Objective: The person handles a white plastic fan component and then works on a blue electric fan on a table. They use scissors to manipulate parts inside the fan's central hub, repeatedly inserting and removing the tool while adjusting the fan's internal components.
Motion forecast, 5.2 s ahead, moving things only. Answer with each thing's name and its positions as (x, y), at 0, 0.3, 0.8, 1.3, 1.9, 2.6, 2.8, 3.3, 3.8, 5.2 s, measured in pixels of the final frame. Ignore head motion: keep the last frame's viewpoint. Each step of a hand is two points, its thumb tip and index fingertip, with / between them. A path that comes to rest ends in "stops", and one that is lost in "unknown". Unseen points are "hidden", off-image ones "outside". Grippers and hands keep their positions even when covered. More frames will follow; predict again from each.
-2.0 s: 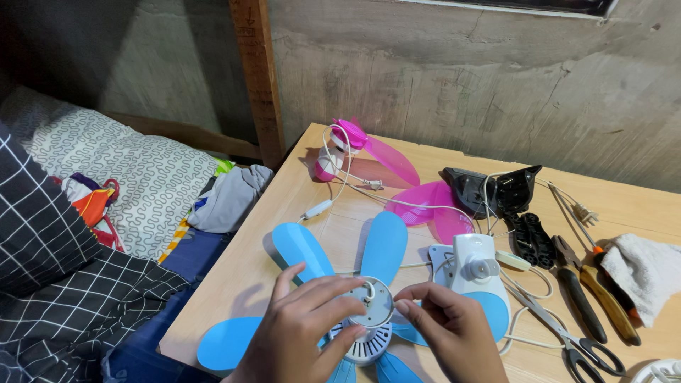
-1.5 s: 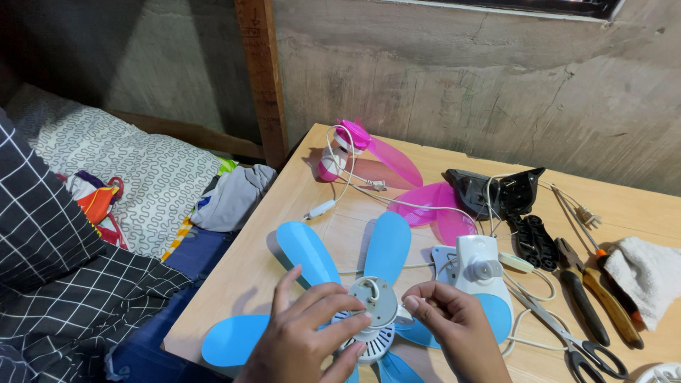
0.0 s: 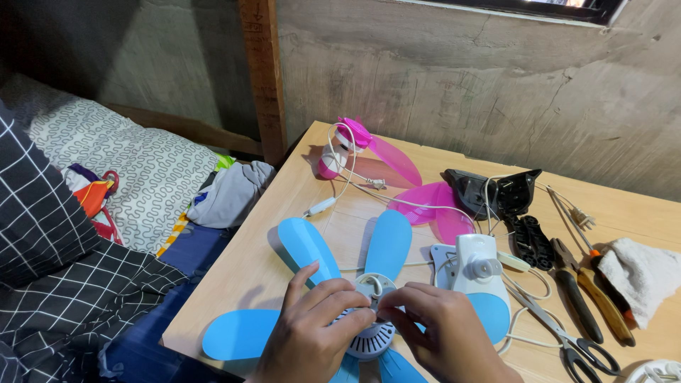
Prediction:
blue-bladed electric fan: (364, 330) (363, 335) (360, 337) (364, 342) (370, 345) (365, 343) (361, 342) (361, 343) (372, 359) (368, 366)
black-handled scissors: (564, 336) (564, 336) (564, 336) (564, 336) (564, 336) (564, 336) (564, 336) (557, 338) (584, 316) (459, 374)
round white fan cap with hook: (373, 294) (375, 296) (372, 300) (373, 303) (376, 305) (362, 303) (359, 302) (360, 304) (374, 316) (378, 320)
left hand: (358, 324)/(364, 319) (355, 326)/(363, 316) (351, 328)/(359, 317) (356, 335)/(363, 321) (358, 341)/(369, 327) (347, 335)/(356, 320) (344, 332)/(354, 317) (346, 336)/(356, 319) (360, 351)/(367, 333) (364, 349)/(367, 334)
right hand: (392, 317)/(386, 308) (396, 337)/(381, 320) (450, 312)/(432, 291) (457, 289)/(443, 283) (452, 318)/(437, 326) (562, 380)/(548, 374) (547, 376)/(543, 371) (568, 356)/(570, 337) (588, 320)/(583, 309) (483, 382)/(456, 360)

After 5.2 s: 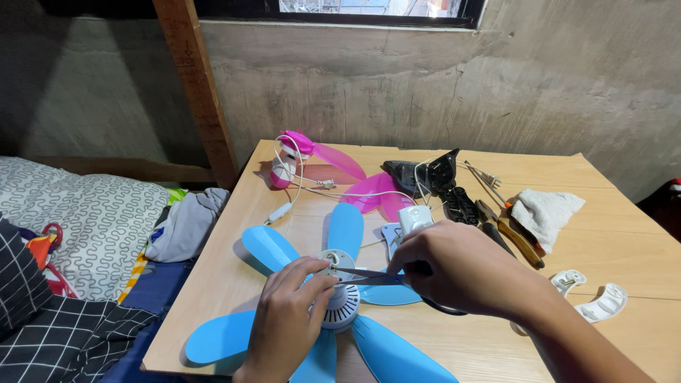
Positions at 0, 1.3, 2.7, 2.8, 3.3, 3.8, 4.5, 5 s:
black-handled scissors: (394, 279) (389, 269) (359, 262) (346, 264) (339, 249) (353, 254) (347, 268) (351, 257)
left hand: (329, 291)/(329, 279) (333, 290)/(334, 277) (348, 276)/(341, 275) (347, 273)/(340, 274) (350, 275)/(344, 269) (348, 274)/(345, 267) (352, 274)/(347, 272) (349, 276)/(342, 264)
right hand: (409, 279)/(392, 273) (417, 270)/(400, 263) (358, 257)/(339, 234) (361, 253)/(334, 232) (349, 231)/(346, 217) (361, 254)/(341, 216) (340, 237)/(333, 206) (354, 235)/(369, 215)

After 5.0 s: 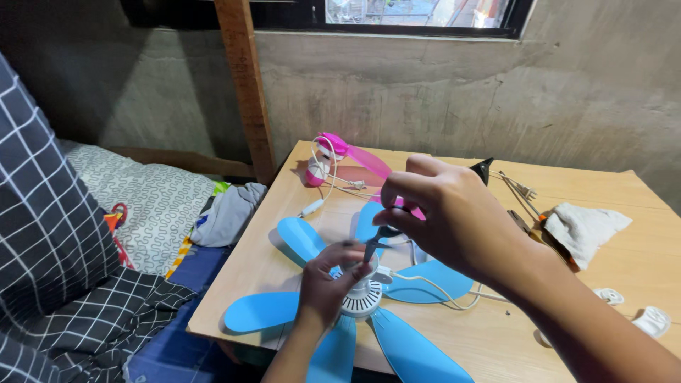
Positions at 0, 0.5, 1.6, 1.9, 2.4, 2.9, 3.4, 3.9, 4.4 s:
black-handled scissors: (376, 240) (367, 239) (374, 243) (376, 236) (376, 247) (380, 256) (371, 266) (374, 255) (383, 245)
left hand: (373, 268)/(367, 256) (362, 270)/(360, 260) (360, 280)/(362, 270) (362, 276)/(360, 268) (358, 275)/(356, 268) (357, 278)/(358, 274) (364, 275)/(360, 265) (363, 275)/(353, 253) (356, 274)/(359, 260)
right hand: (380, 223)/(395, 206) (389, 237)/(378, 214) (385, 220)/(378, 211) (386, 212)/(388, 206) (400, 247)/(392, 230) (389, 242)/(373, 222) (392, 242)/(391, 225) (402, 225)/(405, 214) (421, 246)/(409, 218)

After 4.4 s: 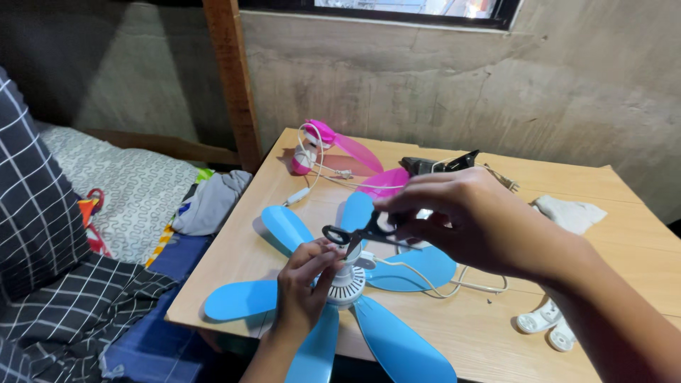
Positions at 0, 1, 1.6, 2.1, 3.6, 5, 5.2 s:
black-handled scissors: (362, 233) (364, 234) (362, 240) (352, 238) (353, 240) (497, 215) (511, 253)
left hand: (338, 263)/(341, 249) (347, 257)/(344, 253) (352, 260)/(342, 251) (353, 263)/(315, 235) (352, 264)/(328, 248) (336, 270)/(331, 257) (336, 268)/(329, 257)
right hand: (399, 234)/(389, 206) (365, 196)/(376, 190) (382, 219)/(360, 202) (364, 225)/(368, 206) (339, 196)/(352, 198) (554, 210)/(536, 234) (541, 256)/(528, 268)

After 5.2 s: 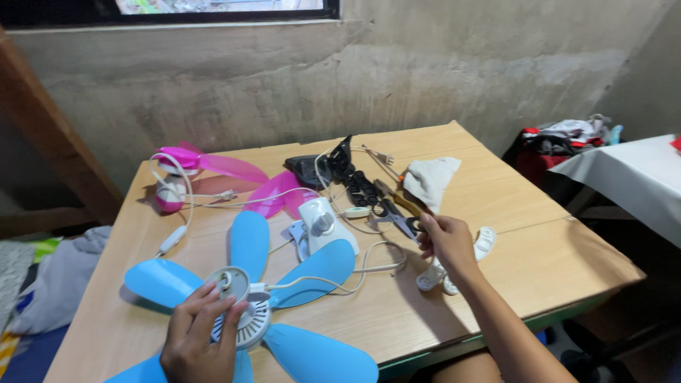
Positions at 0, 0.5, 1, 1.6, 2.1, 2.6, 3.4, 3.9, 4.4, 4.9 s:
blue-bladed electric fan: (245, 319) (242, 316) (231, 321) (220, 319) (210, 311) (204, 309) (219, 305) (215, 307) (223, 303) (233, 300)
black-handled scissors: (402, 220) (384, 225) stops
round white fan cap with hook: (228, 286) (233, 280) (224, 284) (217, 281) (214, 277) (208, 277) (224, 267) (215, 274) (216, 269) (228, 269)
left hand: (241, 305)/(229, 297) (240, 308)/(234, 291) (231, 307)/(214, 292) (234, 300)/(225, 284) (230, 296)/(218, 284) (224, 296)/(214, 282) (231, 295)/(225, 281) (227, 298)/(219, 279) (222, 272)/(217, 255) (228, 260)/(226, 260)
right hand: (422, 216)/(416, 230) (393, 277)/(398, 271) (373, 259)/(377, 256) (256, 245)/(249, 247) (240, 257)/(239, 254) (236, 264)/(232, 258) (261, 267)/(246, 259) (250, 262)/(234, 258) (255, 274)/(249, 253) (246, 294)/(247, 252)

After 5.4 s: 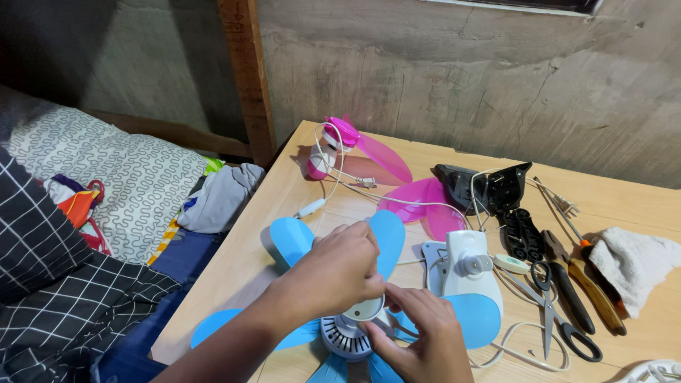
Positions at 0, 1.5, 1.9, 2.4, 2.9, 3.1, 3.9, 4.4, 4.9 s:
blue-bladed electric fan: (351, 330) (346, 337) (345, 338) (349, 344) (352, 356) (352, 358) (332, 352) (335, 351) (348, 368)
round white fan cap with hook: (362, 302) (360, 301) (359, 302) (361, 307) (349, 319) (349, 320) (340, 314) (343, 309) (351, 319)
left hand: (373, 284)/(359, 281) (374, 282)/(366, 282) (375, 283)/(366, 283) (377, 293)/(372, 284) (372, 305)/(369, 302) (369, 306)/(373, 302) (348, 350)/(354, 316) (349, 342)/(356, 318) (360, 356)/(368, 310)
right hand: (368, 328)/(382, 284) (363, 331)/(377, 286) (364, 331)/(379, 287) (367, 338)/(381, 294) (492, 325)/(492, 305) (533, 340)/(529, 323) (383, 324)/(359, 303) (399, 335)/(364, 310) (504, 299)/(488, 269)

